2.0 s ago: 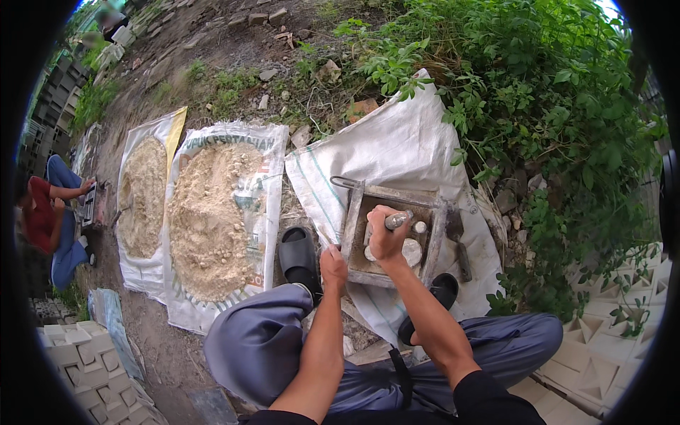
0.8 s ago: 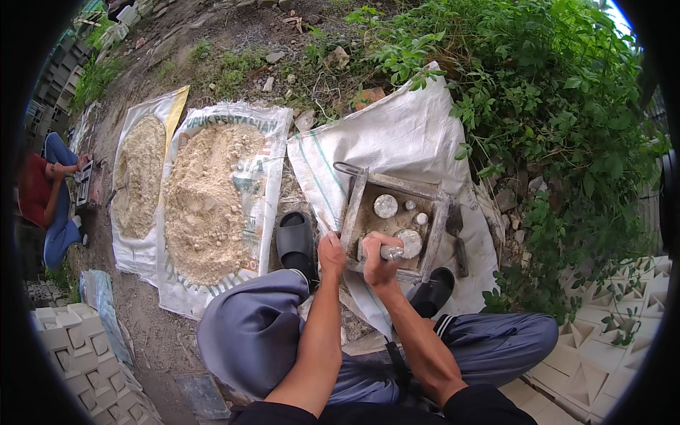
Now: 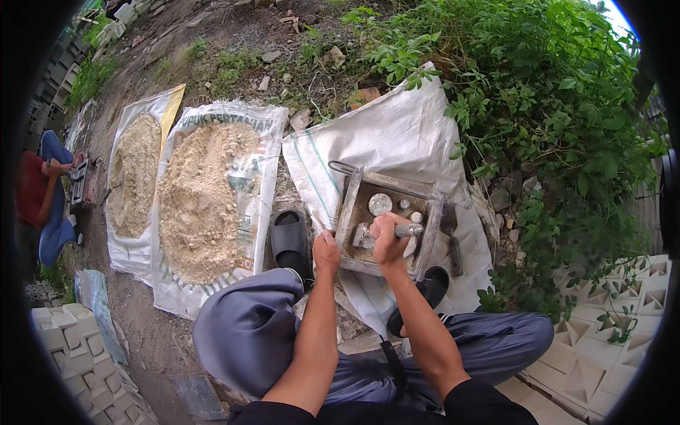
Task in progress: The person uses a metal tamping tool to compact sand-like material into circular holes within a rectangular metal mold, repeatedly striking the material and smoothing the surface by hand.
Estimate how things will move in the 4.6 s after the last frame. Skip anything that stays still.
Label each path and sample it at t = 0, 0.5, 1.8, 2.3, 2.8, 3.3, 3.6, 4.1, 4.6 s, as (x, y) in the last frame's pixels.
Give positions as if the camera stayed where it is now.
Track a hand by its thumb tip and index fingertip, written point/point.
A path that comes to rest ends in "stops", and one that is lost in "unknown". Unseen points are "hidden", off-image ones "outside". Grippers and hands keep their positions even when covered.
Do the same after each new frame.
metal tamping tool: (391, 232) (390, 257) (384, 253) (388, 260) (399, 263) (383, 254) (386, 247) (380, 260) (399, 257)
right hand: (381, 217)/(380, 234) (382, 242)/(380, 257) (377, 245)/(376, 259) (390, 244)/(387, 261) (382, 245)/(376, 260) (374, 246)/(370, 258) (379, 236)/(376, 253) (375, 242)/(371, 256) (383, 243)/(378, 258)

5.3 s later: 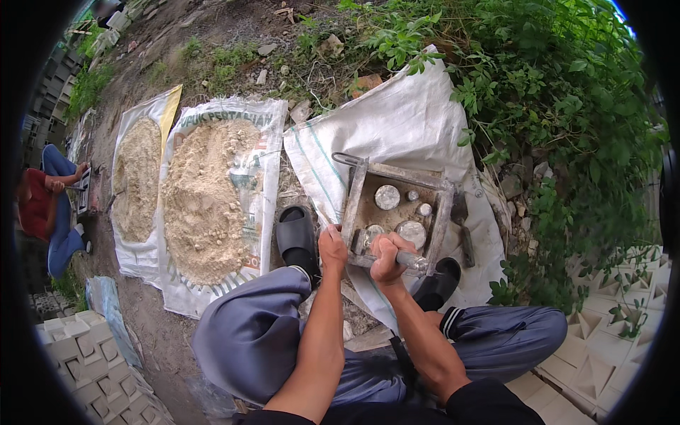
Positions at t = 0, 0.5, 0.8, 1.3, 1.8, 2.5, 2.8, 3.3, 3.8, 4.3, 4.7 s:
metal tamping tool: (393, 255) (406, 249) (396, 244) (394, 251) (417, 237) (412, 242) (413, 239) (388, 255) (402, 255) (466, 245) (460, 258)
left hand: (330, 227)/(337, 229) (328, 228)/(334, 230) (327, 227)/(335, 230) (330, 228)/(337, 230) (325, 227)/(331, 229) (325, 228)/(331, 230) (325, 228)/(331, 230) (329, 228)/(335, 230) (328, 227)/(336, 229) (330, 223)/(328, 219) (362, 234)/(362, 217)
right hand: (390, 239)/(387, 255) (391, 234)/(386, 251) (379, 232)/(380, 247) (388, 234)/(386, 252) (403, 222)/(402, 242) (395, 226)/(393, 247) (397, 226)/(396, 247) (380, 235)/(376, 250) (386, 242)/(384, 256) (465, 228)/(468, 255) (451, 241)/(447, 263)

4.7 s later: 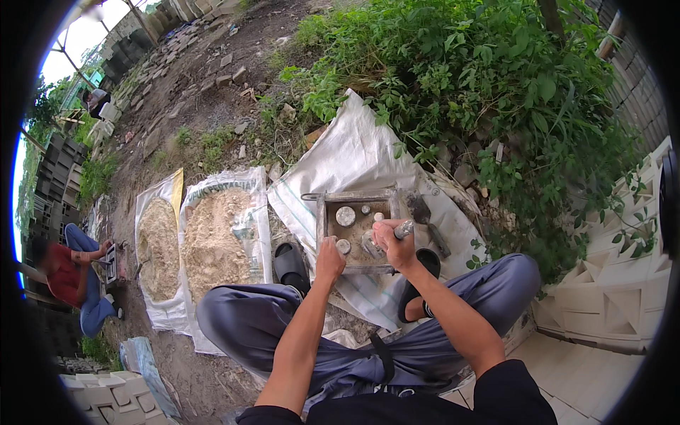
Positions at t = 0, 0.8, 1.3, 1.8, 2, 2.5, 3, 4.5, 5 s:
metal tamping tool: (391, 236) (399, 251) (396, 244) (388, 253) (398, 246) (389, 253) (379, 260) (328, 252) (365, 246)
left hand: (338, 249)/(335, 236) (353, 258)/(340, 254) (353, 264)/(341, 263) (363, 270)/(358, 256) (352, 267)/(330, 245) (354, 273)/(311, 241) (357, 273)/(313, 241) (345, 270)/(316, 240) (353, 277)/(312, 242)
right hand: (376, 223)/(382, 242) (395, 225)/(393, 243) (398, 217)/(395, 234) (387, 227)/(385, 244) (399, 218)/(394, 238) (394, 232)/(390, 250) (381, 242)/(379, 257) (330, 236)/(334, 251) (366, 218)/(367, 243)

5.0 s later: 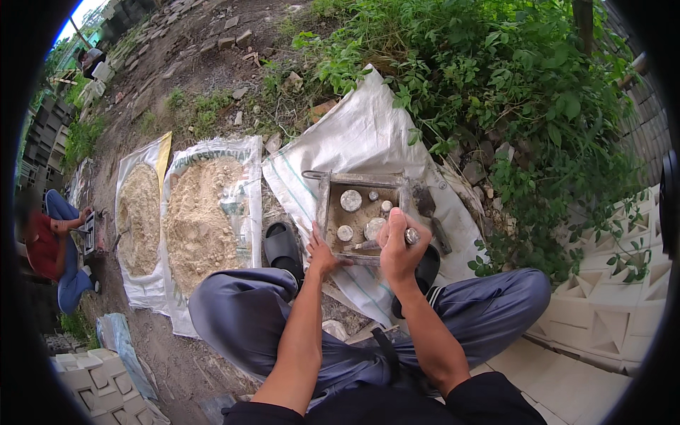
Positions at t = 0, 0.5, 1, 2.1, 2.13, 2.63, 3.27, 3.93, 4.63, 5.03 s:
metal tamping tool: (388, 241) (418, 254) (407, 249) (395, 259) (394, 256) (406, 261) (406, 258) (406, 257) (407, 249) (414, 262)
right hand: (394, 210)/(390, 238) (426, 232)/(422, 255) (414, 232)/(409, 251) (398, 242)/(397, 260) (399, 241)/(397, 260) (406, 246)/(404, 260) (411, 251)/(409, 262) (413, 245)/(410, 257) (415, 234)/(411, 252) (424, 246)/(415, 262)

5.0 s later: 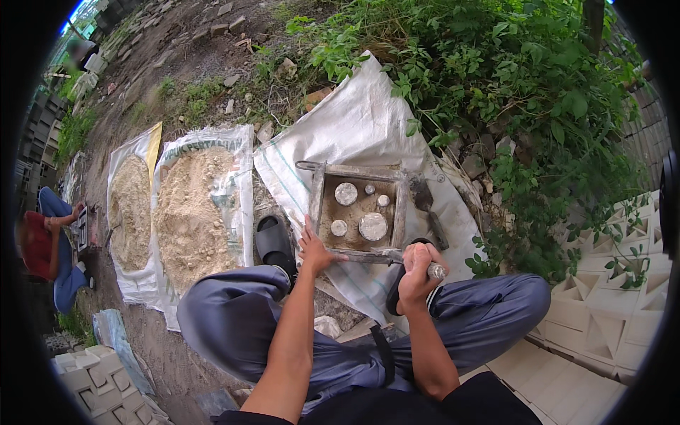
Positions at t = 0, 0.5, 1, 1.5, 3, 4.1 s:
metal tamping tool: (410, 262) (394, 256) (397, 237) (419, 258) (385, 254) (402, 255)
right hand: (421, 245)/(410, 261) (402, 250)/(396, 261) (398, 220)/(400, 241) (422, 233)/(423, 259) (387, 240)/(388, 257) (396, 248)/(399, 260)

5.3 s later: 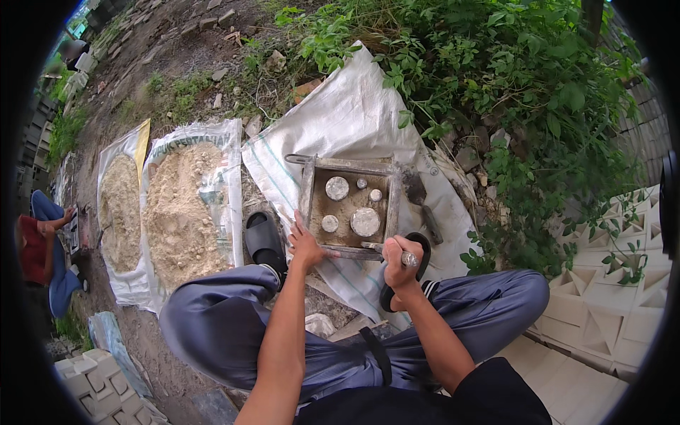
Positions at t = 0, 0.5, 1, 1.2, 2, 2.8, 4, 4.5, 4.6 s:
metal tamping tool: (390, 252) (404, 254) (384, 248) (374, 238) (377, 211) (379, 209) (387, 219) (387, 218) (386, 225)
right hand: (390, 236)/(394, 254) (399, 234)/(401, 254) (385, 228)/(384, 246) (368, 222)/(372, 237) (371, 190)/(373, 196) (375, 199)/(389, 196) (382, 194)/(385, 215) (385, 192)/(384, 211) (386, 198)/(387, 216)

